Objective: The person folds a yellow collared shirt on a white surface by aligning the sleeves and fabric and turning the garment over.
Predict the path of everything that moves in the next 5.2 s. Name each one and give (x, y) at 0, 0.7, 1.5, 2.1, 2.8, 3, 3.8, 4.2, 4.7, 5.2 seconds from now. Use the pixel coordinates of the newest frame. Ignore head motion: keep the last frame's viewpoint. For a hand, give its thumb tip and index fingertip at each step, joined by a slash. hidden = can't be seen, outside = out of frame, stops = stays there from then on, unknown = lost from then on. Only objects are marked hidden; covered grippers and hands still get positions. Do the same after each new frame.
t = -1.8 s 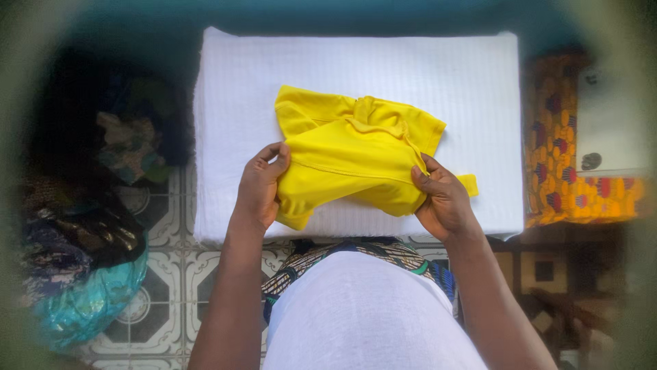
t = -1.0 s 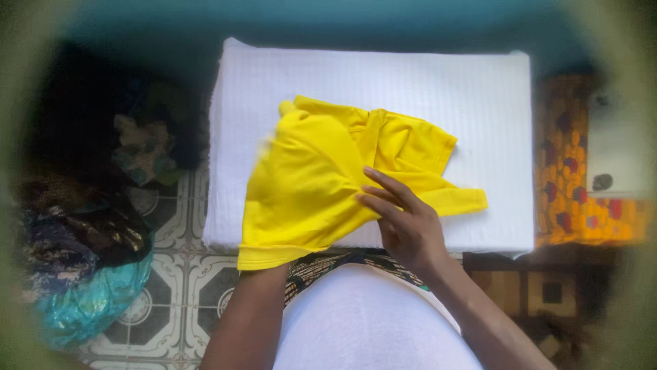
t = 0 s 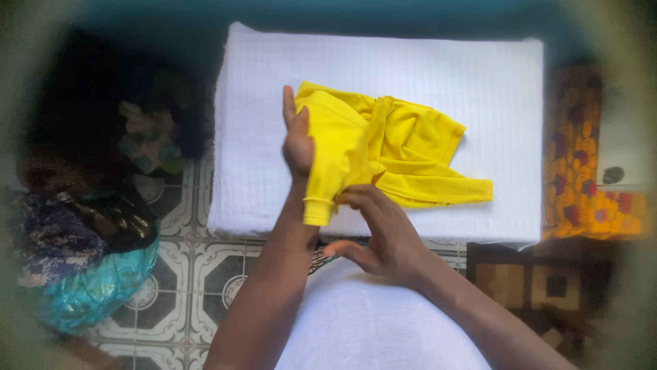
yellow collared shirt: (370, 149) (350, 146) (335, 140) (346, 151) (384, 131) (386, 124) (378, 142) (353, 140) (343, 136) (341, 138)
left hand: (302, 111)/(292, 85) (353, 195)/(328, 158) (275, 158)/(270, 157) (281, 150)/(303, 133) (345, 158)/(333, 151) (359, 159)/(351, 155) (340, 179)/(333, 169) (325, 185)/(323, 170) (318, 176)/(323, 171) (307, 169)/(312, 165)
right hand: (334, 245)/(347, 201) (360, 160)/(354, 144) (342, 195)/(343, 187) (336, 201)/(324, 193) (374, 181)/(375, 162) (372, 175)/(377, 160) (383, 180)/(395, 181) (378, 179)/(386, 179) (345, 175)/(359, 177) (337, 180)/(331, 178)

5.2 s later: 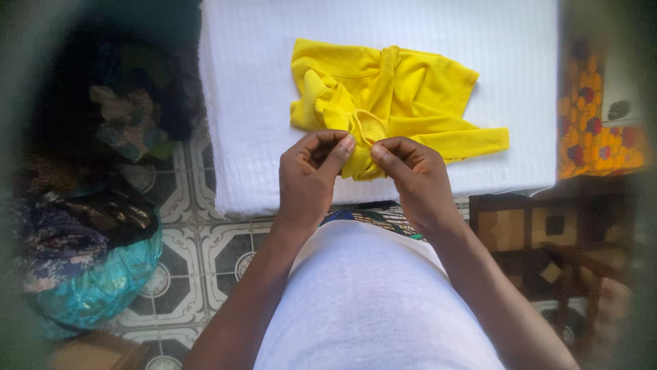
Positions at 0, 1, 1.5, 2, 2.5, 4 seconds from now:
left hand: (348, 141)/(351, 136) (338, 124)/(342, 120) (355, 145)/(355, 147) (353, 142)/(352, 143) (355, 144)/(355, 143) (336, 155)/(334, 160)
right hand: (379, 150)/(371, 149) (376, 156)/(382, 139) (369, 161)/(385, 145) (370, 156)/(378, 150) (394, 144)/(380, 146) (347, 160)/(351, 143)

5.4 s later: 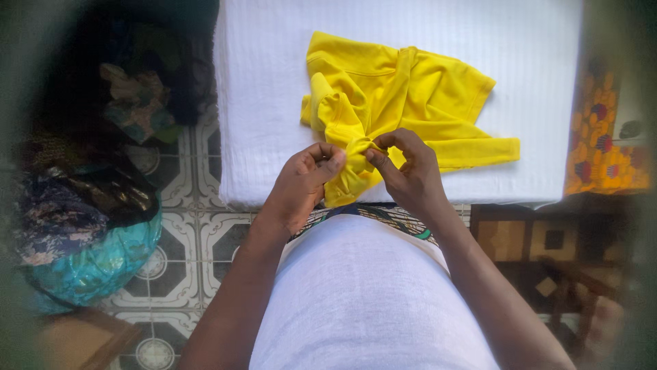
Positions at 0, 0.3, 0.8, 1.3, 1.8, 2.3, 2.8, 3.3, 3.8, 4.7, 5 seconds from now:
left hand: (338, 150)/(347, 153) (350, 154)/(340, 152) (339, 147)/(335, 127) (339, 180)/(340, 144) (347, 167)/(329, 153) (334, 161)/(335, 158) (344, 171)/(336, 156) (314, 163)/(330, 141) (335, 154)/(331, 101) (322, 143)/(309, 131) (336, 120)/(309, 101)
right hand: (367, 155)/(376, 144) (363, 178)/(358, 166) (372, 192)/(359, 182) (353, 177)/(355, 160) (381, 145)/(377, 144) (398, 151)/(417, 141) (385, 177)/(401, 159) (398, 180)/(415, 163) (385, 165)/(403, 143) (501, 152)/(514, 138) (462, 152)/(484, 148)

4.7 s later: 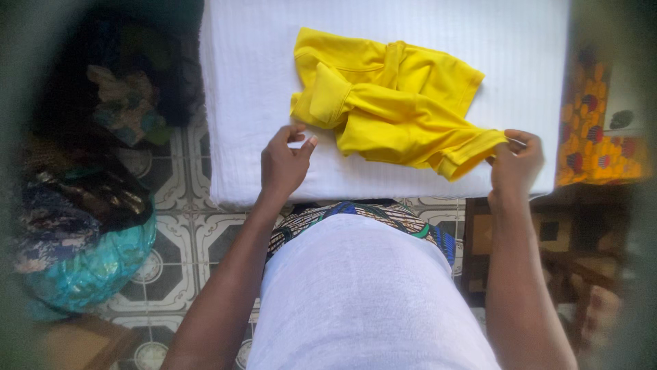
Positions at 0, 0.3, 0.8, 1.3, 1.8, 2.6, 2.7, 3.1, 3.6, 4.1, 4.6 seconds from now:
yellow collared shirt: (385, 103) (389, 102) (381, 105) (373, 105) (386, 98) (351, 111) (363, 113) (387, 118) (424, 119) (412, 118) (420, 125)
left hand: (316, 143)/(302, 131) (329, 120)/(302, 101) (298, 86)/(303, 89) (255, 39)/(269, 42) (293, 90)/(278, 82) (285, 164)/(281, 144) (337, 192)/(341, 163) (340, 150)/(332, 149) (351, 130)/(339, 112) (351, 91)/(338, 71) (377, 120)/(355, 102)
right hand: (495, 147)/(508, 134) (456, 149)/(479, 144) (433, 160)/(447, 158) (493, 137)/(486, 136) (496, 101)/(480, 88) (396, 159)/(403, 145) (400, 145)/(398, 141) (404, 149)/(404, 142) (496, 138)/(508, 125) (412, 127)/(424, 106) (415, 182)/(416, 146)

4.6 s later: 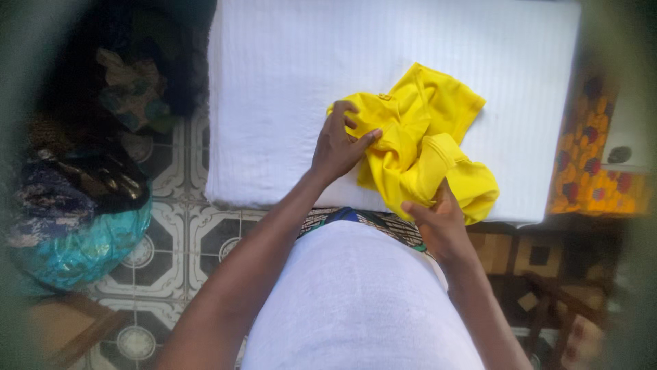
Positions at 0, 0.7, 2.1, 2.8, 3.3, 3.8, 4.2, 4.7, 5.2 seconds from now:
yellow collared shirt: (421, 144) (406, 148) (405, 164) (407, 162) (405, 158) (416, 144) (402, 152) (418, 146) (418, 154)
left hand: (378, 136)/(358, 116) (347, 124)/(340, 126) (335, 171)/(335, 171) (321, 153)/(331, 152) (327, 152)/(337, 160) (354, 186)/(342, 156) (286, 95)/(294, 87) (365, 121)/(383, 142) (382, 130)/(394, 123)
right hand: (412, 202)/(416, 165) (451, 172)/(429, 146) (398, 179)/(386, 162) (442, 182)/(442, 151) (451, 153)/(468, 125) (369, 172)/(372, 163) (406, 165)/(397, 156) (471, 139)/(434, 117) (481, 149)/(444, 128)

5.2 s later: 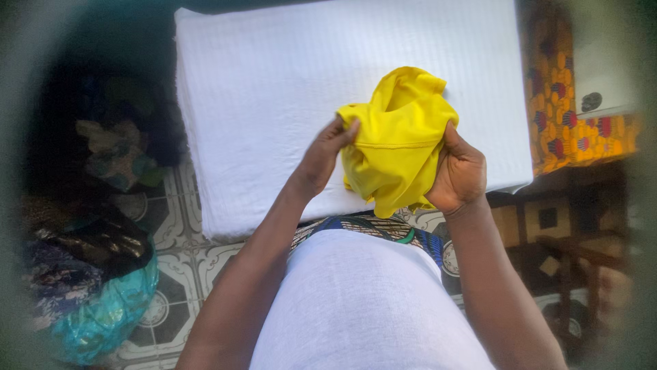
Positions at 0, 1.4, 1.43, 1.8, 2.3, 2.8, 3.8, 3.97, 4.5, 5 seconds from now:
yellow collared shirt: (396, 139) (384, 147) (384, 149) (387, 148) (370, 140) (330, 153) (318, 168) (322, 172) (321, 174) (333, 178)
left hand: (356, 123)/(368, 114) (305, 138)/(318, 133) (305, 139)/(317, 133) (316, 153)/(319, 140) (321, 136)/(331, 137) (273, 116)/(301, 106) (177, 147)/(242, 135) (220, 140)/(282, 146) (224, 120)/(234, 123) (303, 172)/(293, 149)
right hand: (452, 120)/(414, 108) (450, 108)/(427, 106) (450, 109)/(426, 107) (452, 109)/(432, 101) (328, 179)/(292, 158) (307, 216)/(291, 199) (360, 126)/(359, 127) (356, 133)/(356, 134) (345, 149)/(341, 149) (350, 147)/(348, 146)

